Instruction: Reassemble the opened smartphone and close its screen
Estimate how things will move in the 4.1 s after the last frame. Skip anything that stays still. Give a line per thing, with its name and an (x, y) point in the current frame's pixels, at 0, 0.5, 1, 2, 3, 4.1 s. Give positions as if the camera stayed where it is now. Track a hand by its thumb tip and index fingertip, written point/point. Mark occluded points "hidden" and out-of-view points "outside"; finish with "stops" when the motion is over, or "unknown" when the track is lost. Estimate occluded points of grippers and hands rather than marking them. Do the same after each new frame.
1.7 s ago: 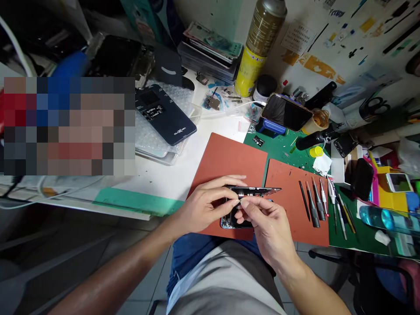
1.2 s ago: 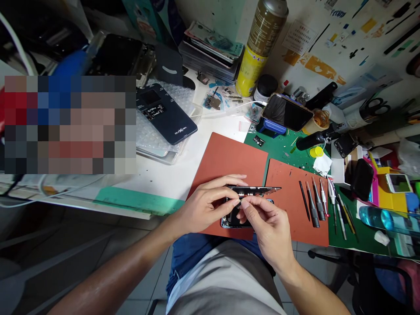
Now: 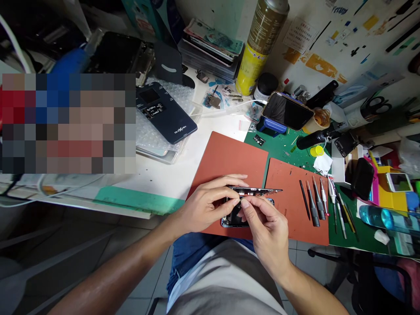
small metal bracket: (241, 199) (242, 200) (264, 200) hidden hidden hidden
left hand: (236, 199)/(241, 208) (237, 199)/(242, 207) (233, 195)/(250, 187) (228, 198)/(247, 196) (225, 198)/(253, 192) (224, 200)/(253, 189)
right hand: (245, 202)/(238, 203) (243, 205)/(239, 206) (257, 205)/(252, 209) (239, 201)/(233, 208) (242, 202)/(235, 207) (241, 202)/(238, 210)

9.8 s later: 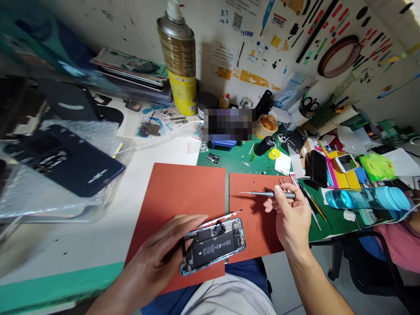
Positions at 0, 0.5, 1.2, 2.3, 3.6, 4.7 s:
opened smartphone: (213, 245) (206, 250) stops
dark grey screwdriver: (272, 194) (242, 207) (244, 208) (241, 210) (241, 209) (247, 211)
left hand: (186, 239)/(204, 221) (177, 245)/(207, 218) stops
right hand: (276, 187)/(281, 187) (241, 195)/(252, 195) (240, 199)/(252, 197) (241, 211)/(252, 198) (240, 209)/(251, 198) (250, 209)/(259, 200)

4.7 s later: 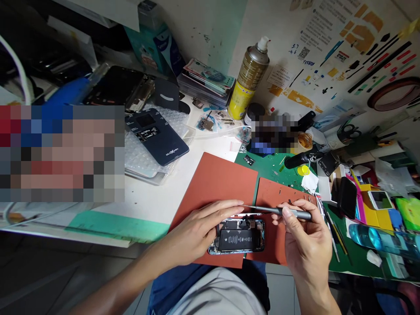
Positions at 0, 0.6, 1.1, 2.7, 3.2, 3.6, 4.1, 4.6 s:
dark grey screwdriver: (283, 212) (260, 248) (257, 246) (276, 248) (303, 202) (301, 199) (284, 216) (284, 219)
right hand: (289, 211)/(295, 205) (259, 251)/(261, 250) (255, 250)/(257, 248) (278, 246)/(283, 238) (301, 199)/(311, 201) (300, 198)/(309, 200) (280, 218)/(296, 206) (280, 222)/(296, 209)

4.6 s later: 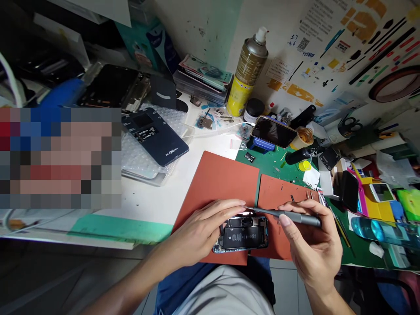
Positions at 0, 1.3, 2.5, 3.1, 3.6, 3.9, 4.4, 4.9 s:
dark grey screwdriver: (289, 215) (291, 219) (263, 235) (259, 236) (250, 233) stops
right hand: (284, 218)/(300, 205) (285, 220)/(301, 209) (257, 240)/(259, 231) (256, 240)/(252, 236) (240, 235)/(238, 230) (242, 237)/(237, 233) (242, 235)/(237, 235) (240, 230)/(238, 232)

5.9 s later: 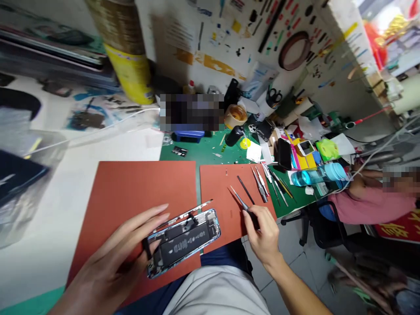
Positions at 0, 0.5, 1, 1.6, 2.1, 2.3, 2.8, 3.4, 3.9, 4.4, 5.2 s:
opened smartphone: hidden hidden (185, 242) (183, 241) (181, 242) (180, 242) (180, 243) (173, 248) (173, 247) (174, 247) (168, 251)
silver screwdriver with red cap: (262, 182) (262, 182) (274, 175) (244, 182) (225, 171) (225, 171) (212, 192) (193, 203) (193, 205) (189, 207) (175, 256)
right hand: (249, 213)/(246, 212) (272, 187)/(268, 187) (277, 182)/(274, 184) (231, 187)/(237, 177) (224, 174)/(229, 164) (223, 173)/(228, 164) (214, 187)/(226, 175) (194, 200)/(207, 186) (196, 202)/(206, 189) (193, 208)/(201, 193) (190, 256)/(173, 266)

